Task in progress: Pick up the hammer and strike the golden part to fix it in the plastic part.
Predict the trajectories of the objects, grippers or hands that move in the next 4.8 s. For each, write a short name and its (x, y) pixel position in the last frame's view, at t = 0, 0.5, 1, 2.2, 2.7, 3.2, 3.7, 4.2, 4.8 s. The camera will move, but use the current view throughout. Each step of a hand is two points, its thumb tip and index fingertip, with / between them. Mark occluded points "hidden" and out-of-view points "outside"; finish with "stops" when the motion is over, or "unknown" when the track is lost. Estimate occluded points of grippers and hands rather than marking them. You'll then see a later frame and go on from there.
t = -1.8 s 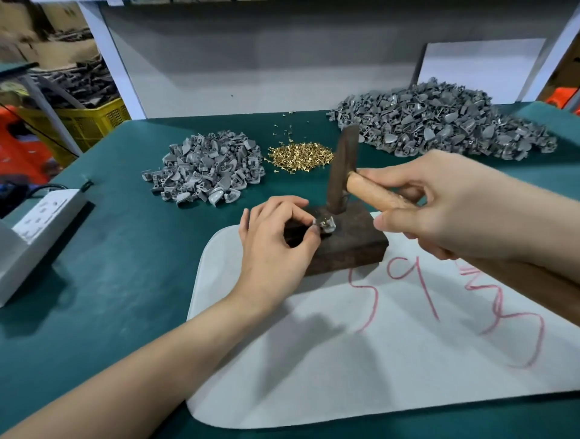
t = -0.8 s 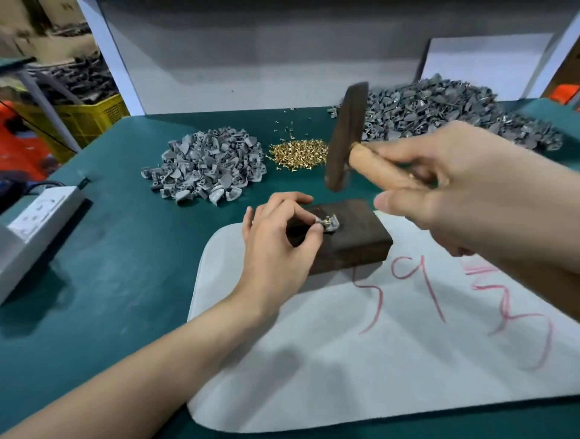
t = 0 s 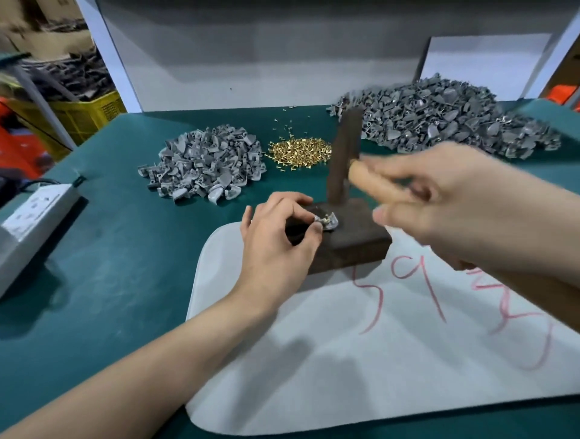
wooden-handled hammer: (430, 215) (430, 215) (415, 237) (416, 234) (409, 245) (415, 239) (416, 236) (422, 219) (458, 216)
gray plastic part: (329, 222) (322, 218) (319, 216) (326, 217) (325, 217) (326, 221) (326, 220) (327, 223) (325, 226)
small golden rivet: (324, 219) (316, 212) (314, 209) hidden hidden hidden hidden hidden (332, 217)
left hand: (319, 223)/(316, 226) (311, 212)/(308, 222) (309, 210)/(306, 219) (333, 218)/(328, 221) (332, 218)/(327, 224) (331, 219)/(324, 225) (328, 216)/(330, 221) (330, 215)/(330, 219) (325, 215)/(328, 219)
right hand: (374, 207)/(354, 191) (383, 175)/(362, 173) (391, 216)/(354, 201) (370, 202)/(337, 185) (355, 215)/(338, 203) (362, 194)/(341, 195) (367, 187)/(337, 181) (372, 177)/(350, 177) (415, 173)/(387, 144)

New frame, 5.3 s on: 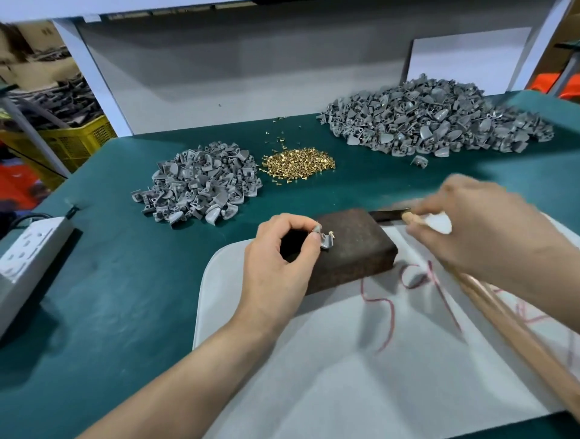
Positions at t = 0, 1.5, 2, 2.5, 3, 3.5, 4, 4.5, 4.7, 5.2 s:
small golden rivet: (331, 234) hidden (328, 221) (326, 234) (326, 237) (330, 234) stops
left hand: (318, 233)/(324, 232) (319, 226)/(321, 220) (322, 232)/(325, 217) (319, 234)/(325, 235) (321, 227)/(324, 224) (336, 229)/(331, 223) (333, 238)/(338, 217) (333, 239)/(336, 216) (333, 239)/(335, 217) (333, 238)/(331, 219)
right hand: (404, 221)/(405, 212) (316, 222)/(323, 228) (327, 222)/(332, 224) (328, 234)/(330, 238) (323, 236)/(326, 237) (330, 240)/(330, 240) (335, 236)/(338, 235) (333, 235)/(333, 237) (332, 235)/(334, 238) (327, 235)/(330, 236)

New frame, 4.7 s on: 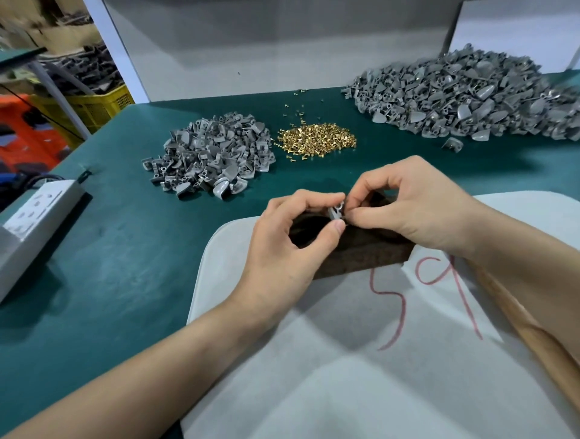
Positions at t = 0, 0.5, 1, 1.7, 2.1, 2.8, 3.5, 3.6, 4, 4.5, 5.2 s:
wooden-handled hammer: (489, 284) (489, 284) (489, 284) (489, 284) (489, 284) (489, 284) (489, 284) (489, 284) (489, 284) (489, 284) (492, 263)
left hand: (344, 223)/(349, 197) (344, 221)/(345, 200) (344, 221)/(346, 201) (345, 223)/(347, 202) (344, 224)/(347, 204) (342, 219)/(350, 194) (343, 222)/(351, 195) (342, 222)/(350, 196) (347, 222)/(351, 197) (345, 221)/(350, 195) (330, 225)/(334, 222)
right hand: (345, 218)/(346, 222) (338, 217)/(342, 219) (340, 218)/(341, 220) (341, 220)/(343, 221) (341, 219)/(345, 220) (343, 221)/(342, 219) (339, 219)/(343, 222) (342, 219)/(343, 222) (341, 217)/(341, 220) (338, 211)/(344, 220) (437, 229)/(457, 237)

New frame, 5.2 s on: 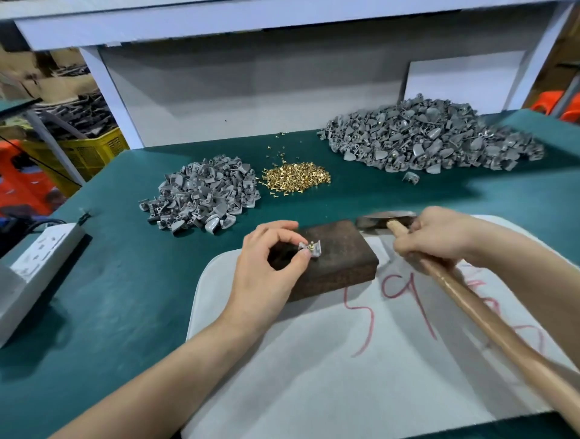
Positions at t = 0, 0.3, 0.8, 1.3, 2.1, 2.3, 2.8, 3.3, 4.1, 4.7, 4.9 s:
wooden-handled hammer: (441, 276) (488, 225) (387, 261) (360, 264) (363, 247) (400, 234) (416, 248) (408, 254) (358, 250) (352, 248) (341, 263)
gray plastic part: (313, 249) (314, 249) (315, 249) (315, 250) (314, 249) (314, 248) (313, 246) (298, 240) (299, 246) (309, 247) (308, 249)
left hand: (308, 251)/(310, 249) (308, 248)/(310, 248) (305, 250)/(303, 254) (307, 252)/(305, 255) (305, 251)/(303, 255) (305, 250)/(305, 257) (304, 246)/(305, 258) (298, 241)/(290, 246) (292, 245)/(290, 248) (300, 251)/(297, 250) (300, 252)/(295, 249)
right hand: (400, 250)/(417, 256) (404, 191)/(418, 197) (333, 194)/(357, 222) (321, 204)/(338, 234) (324, 199)/(343, 229) (367, 164)/(374, 197) (388, 200)/(373, 206) (380, 213)/(370, 219) (329, 227)/(359, 239) (328, 226)/(355, 237) (316, 233)/(330, 239)

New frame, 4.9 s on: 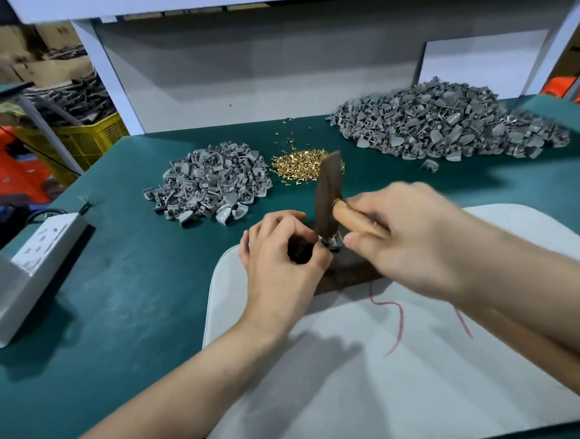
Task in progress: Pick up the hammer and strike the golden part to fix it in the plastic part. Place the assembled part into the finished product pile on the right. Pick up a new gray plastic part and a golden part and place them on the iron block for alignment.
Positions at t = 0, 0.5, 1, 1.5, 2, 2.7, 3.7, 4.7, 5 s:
wooden-handled hammer: (406, 262) (418, 258) (494, 239) (454, 238) (443, 241) (458, 242) (487, 253) (487, 233) (487, 233)
left hand: (324, 245)/(320, 243) (322, 247)/(319, 243) (328, 240)/(330, 245) (344, 108)/(332, 94) (289, 169)/(300, 178) (230, 213)/(229, 208) (249, 190)/(250, 196) (367, 184)/(360, 161) (372, 195)/(367, 185)
right hand: (345, 225)/(360, 232) (347, 217)/(383, 229) (474, 188)/(413, 189) (433, 202)/(417, 200) (428, 203)/(407, 200) (419, 211)/(415, 207) (447, 201)/(457, 202) (361, 203)/(365, 183) (360, 207)/(367, 203)

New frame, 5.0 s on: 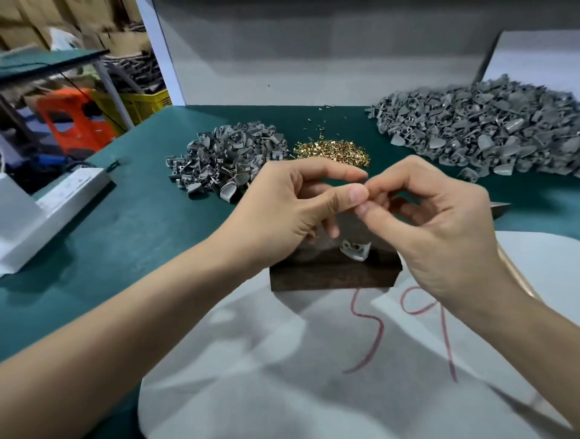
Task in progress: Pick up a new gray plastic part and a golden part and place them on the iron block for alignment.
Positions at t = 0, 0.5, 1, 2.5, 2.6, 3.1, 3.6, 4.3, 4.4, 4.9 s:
gray plastic part: (355, 251) (346, 233) (348, 228) (336, 236) stops
small golden rivet: hidden (350, 232) (354, 234) (345, 241) stops
left hand: (364, 192)/(367, 181) (344, 233)/(345, 227) (349, 218)/(351, 220) (360, 252)/(343, 228) (356, 249)/(340, 231) (353, 252)/(340, 224) stops
right hand: (350, 204)/(357, 201) (348, 231)/(352, 234) (353, 234)/(358, 237) (345, 244)/(348, 247) (344, 246)/(347, 247) (344, 245)/(349, 248) stops

